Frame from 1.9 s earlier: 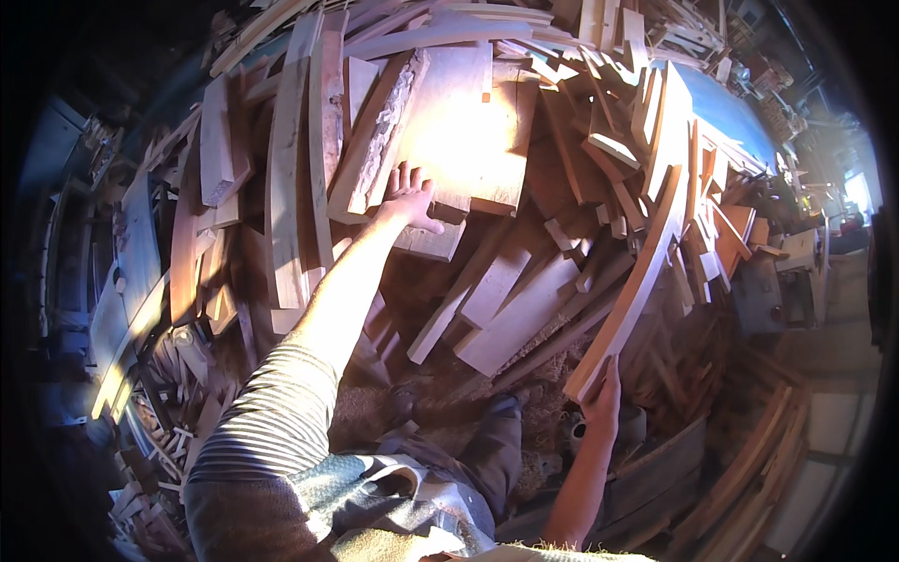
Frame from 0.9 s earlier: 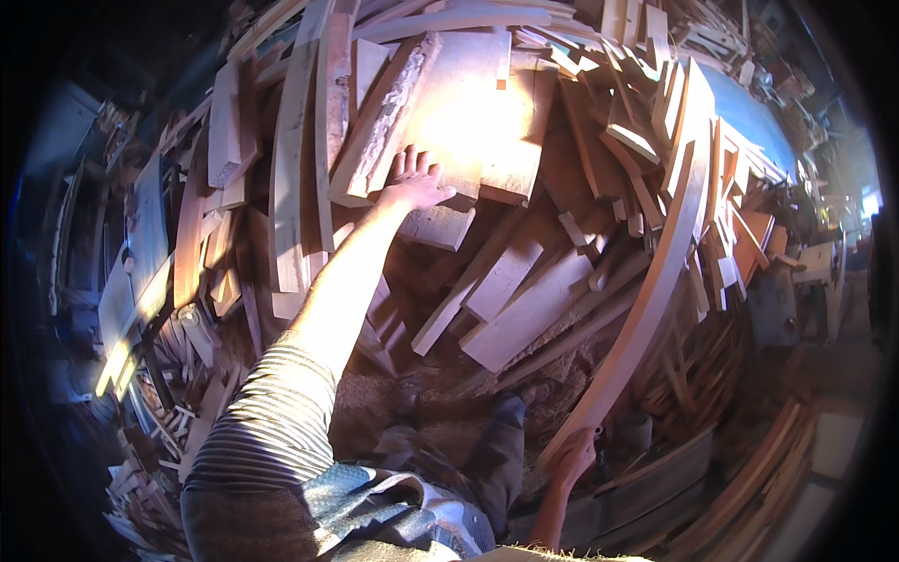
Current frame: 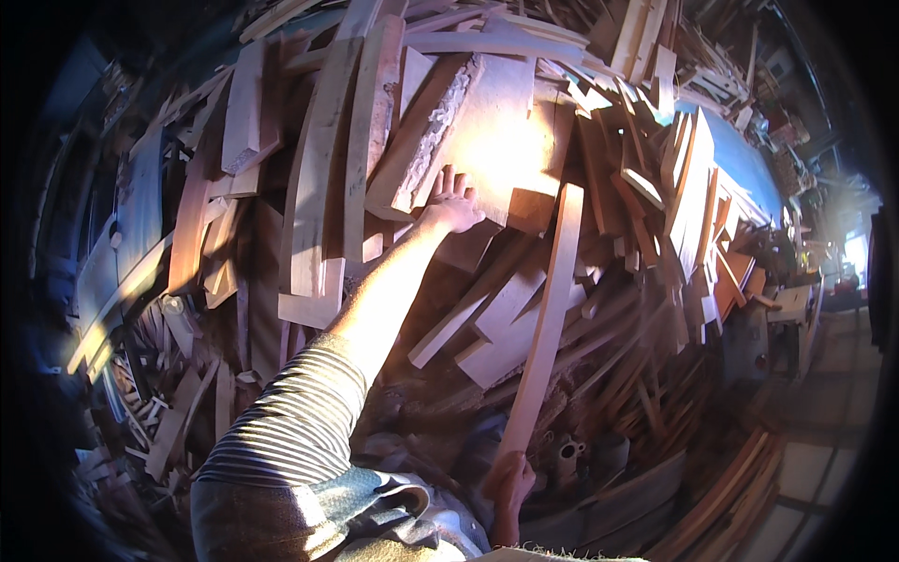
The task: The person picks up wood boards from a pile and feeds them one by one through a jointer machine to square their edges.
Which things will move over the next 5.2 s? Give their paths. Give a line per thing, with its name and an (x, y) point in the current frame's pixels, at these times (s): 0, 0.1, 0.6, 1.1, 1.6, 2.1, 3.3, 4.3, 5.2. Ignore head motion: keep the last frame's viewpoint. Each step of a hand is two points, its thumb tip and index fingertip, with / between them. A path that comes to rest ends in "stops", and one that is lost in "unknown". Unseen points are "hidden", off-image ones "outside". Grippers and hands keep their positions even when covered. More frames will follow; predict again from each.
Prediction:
long narrow wood strip: (551, 320) (544, 323) (522, 312) (522, 313) (526, 307) (528, 300) (529, 285) (527, 207) (527, 207)
left hand: (480, 213)/(468, 185) (480, 214)/(467, 186) (474, 212)/(461, 185) (472, 212)/(462, 182) (474, 211)/(462, 186) (477, 212)/(464, 186) (472, 210)/(461, 184) (467, 208)/(457, 179) (472, 182)/(460, 159)
right hand: (521, 455)/(511, 458) (518, 451)/(509, 453) (496, 425)/(492, 425) (475, 452)/(477, 435) (489, 440)/(504, 416) (496, 427)/(512, 405) (495, 399)/(513, 375) (489, 450)/(486, 448) (520, 404)/(515, 409)

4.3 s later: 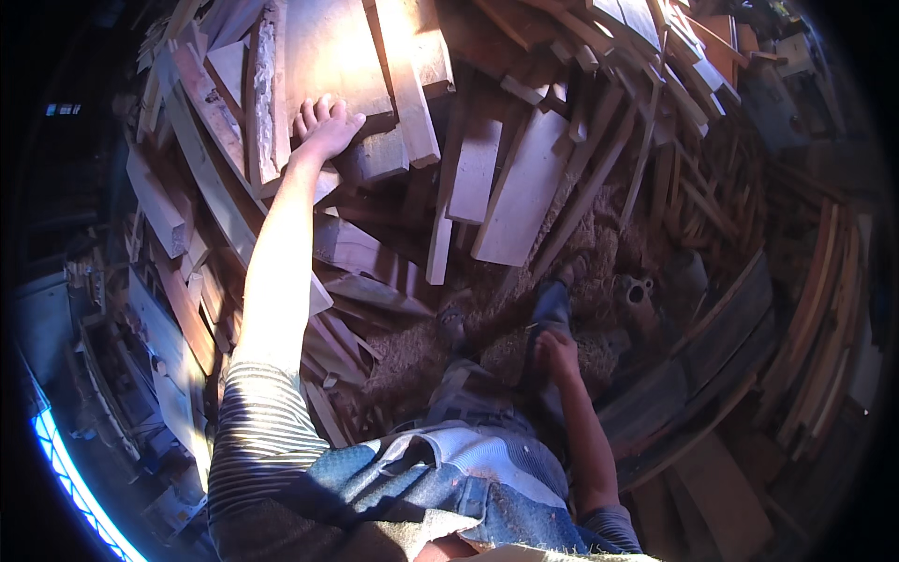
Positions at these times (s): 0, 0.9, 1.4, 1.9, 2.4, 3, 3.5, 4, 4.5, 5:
short wide cracked board: (531, 76) (531, 76) (521, 77) (530, 73) (566, 239) (552, 418) (495, 457) (489, 494) (527, 514) (554, 517)
left hand: (360, 120)/(338, 104) (348, 96)/(327, 86) (337, 106)/(325, 98) (338, 104)/(324, 95) (344, 90)/(325, 83) (539, 366)/(539, 363) (497, 386)/(516, 400) (504, 441)/(512, 457) (552, 477)/(552, 487) (459, 375)/(452, 370)
right hand: (542, 335)/(539, 334) (544, 273)/(542, 281) (543, 91)/(531, 98) (540, 85)/(534, 84) (563, 315)/(559, 309) (527, 467)/(524, 453) (473, 498)/(501, 492) (481, 522)/(485, 507) (478, 547)/(493, 522) (503, 521)/(532, 515)

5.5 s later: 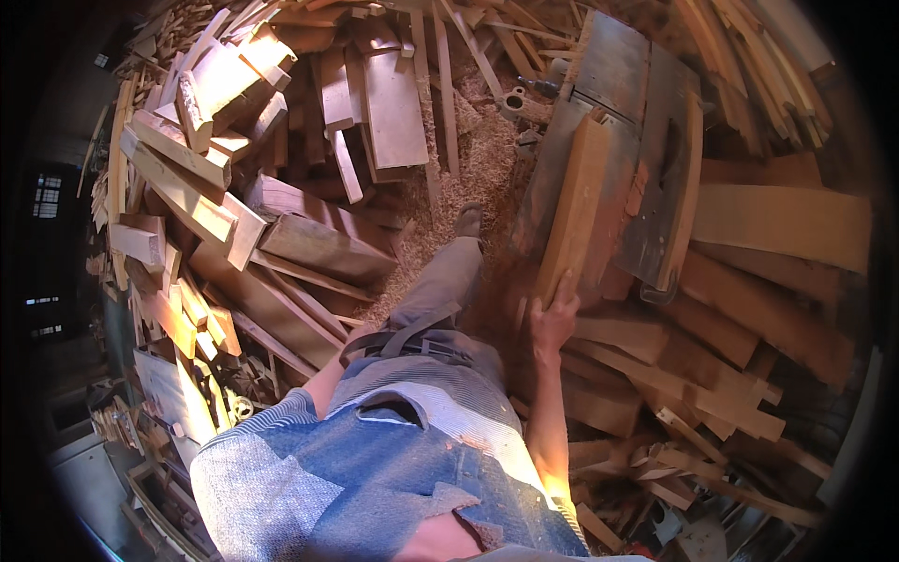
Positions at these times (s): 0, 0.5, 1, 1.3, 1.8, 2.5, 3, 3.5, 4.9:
short wide cracked board: (575, 211) (588, 154) (597, 94) (607, 67) (616, 44) (570, 219) (588, 135) (603, 74) (592, 127)
left hand: (381, 339)/(372, 340) (414, 249)/(407, 256) (463, 250)/(450, 243) (462, 239)/(448, 235) (459, 229)/(446, 223) (467, 256)/(457, 246) (465, 253)/(452, 244) (461, 235)/(446, 230) (595, 101)/(599, 117)
right hand: (540, 301)/(569, 272) (566, 236)/(590, 206) (587, 156)/(608, 132) (601, 114)/(618, 93) (612, 79)/(628, 62) (523, 313)/(554, 285) (564, 214)/(590, 184) (594, 126)/(614, 105) (615, 191)/(605, 175)

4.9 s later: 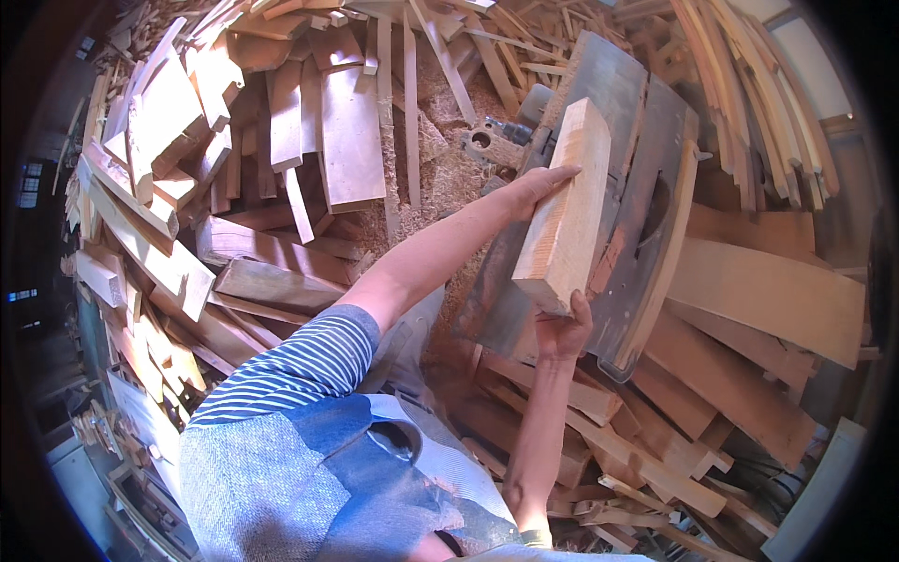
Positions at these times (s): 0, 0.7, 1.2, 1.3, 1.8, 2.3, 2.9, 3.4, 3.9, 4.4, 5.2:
short wide cracked board: (567, 204) (556, 318) (522, 296) (526, 294) (541, 280) (570, 194) (600, 102) (602, 114) (557, 268) (575, 209) (603, 100)
left hand: (576, 170)/(578, 184) (553, 302)/(564, 305) (533, 312)/(515, 288) (538, 315)/(518, 290) (449, 307)/(433, 288) (433, 327)/(417, 306) (426, 311)/(412, 290) (424, 313)/(412, 289) (430, 323)/(419, 301) (427, 317)/(416, 294) (427, 299)/(414, 274)
right hand: (579, 295)/(572, 264) (534, 423)/(553, 384) (458, 404)/(502, 378) (465, 395)/(505, 371) (490, 378)/(524, 350) (540, 283)/(572, 249) (590, 156)/(616, 129) (588, 175)/(612, 148) (502, 370)/(537, 340) (534, 303)/(569, 271) (593, 158)/(618, 131)

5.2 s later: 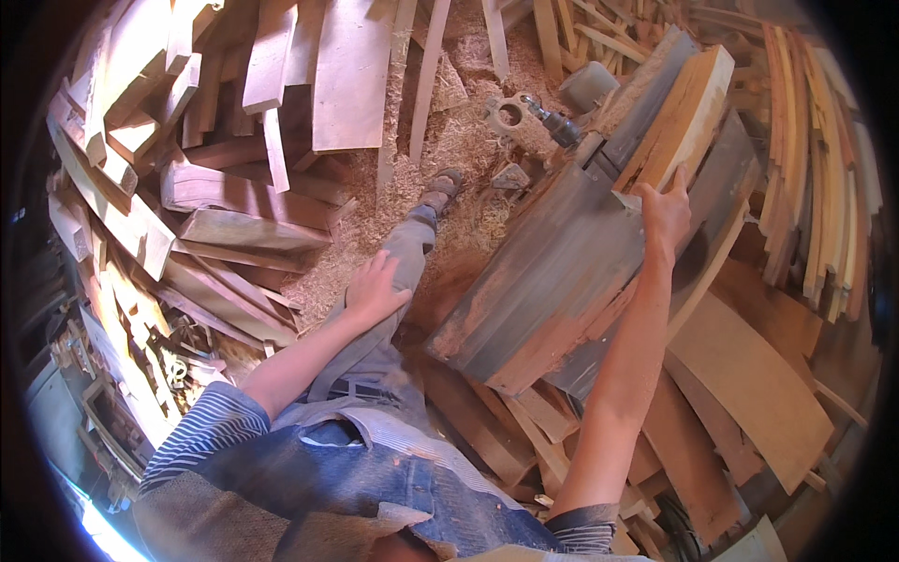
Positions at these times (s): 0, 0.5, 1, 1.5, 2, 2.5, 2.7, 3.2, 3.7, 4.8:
short wide cracked board: (680, 124) (678, 129) (591, 236) (560, 283) (506, 355) (517, 390) (540, 330) (569, 278) (610, 221) (689, 114)
left hand: (404, 292)/(394, 258) (416, 270)/(405, 238) (594, 188)/(603, 204) (585, 290)/(583, 253) (519, 377)/(520, 335) (518, 375)/(540, 372) (495, 320)/(491, 313) (400, 291)/(394, 274) (398, 286)/(390, 268) (409, 254)/(397, 233)
right hand: (644, 190)/(683, 166) (654, 193)/(685, 173) (560, 348)/(579, 296) (504, 397)/(539, 368) (452, 423)/(479, 406) (494, 440)/(524, 409) (491, 391)/(535, 376) (511, 330)/(552, 311) (561, 270)/(603, 251) (676, 134)/(702, 122)

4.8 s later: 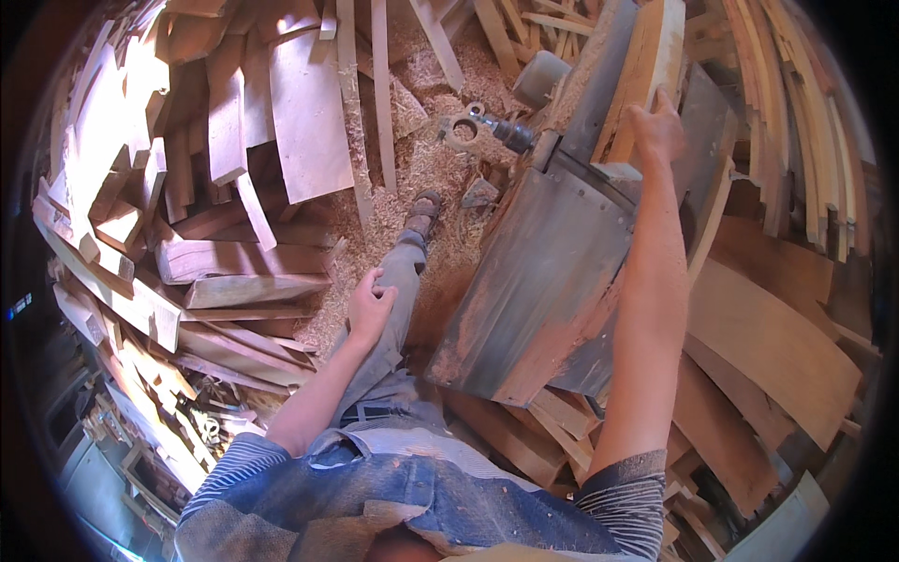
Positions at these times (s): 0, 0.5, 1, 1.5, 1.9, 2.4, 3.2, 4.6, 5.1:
short wide cracked board: (643, 84) (560, 289) (561, 462) (497, 370) (528, 327) (574, 238) (622, 125) (492, 374) (474, 368)
left hand: (395, 290)/(381, 271) (543, 220)/(564, 234) (557, 479)/(578, 449) (478, 384)/(492, 390) (489, 336)/(513, 331) (386, 347)/(389, 332) (394, 332)/(392, 318) (489, 382)/(480, 359) (515, 356)/(506, 306)
right hand: (634, 110)/(661, 89) (542, 385)/(589, 341) (556, 523)/(593, 536) (440, 447)/(482, 434) (473, 392)/(511, 371) (521, 321)/(568, 287) (593, 188)/(634, 153) (471, 444)/(479, 420) (472, 424)/(478, 412)

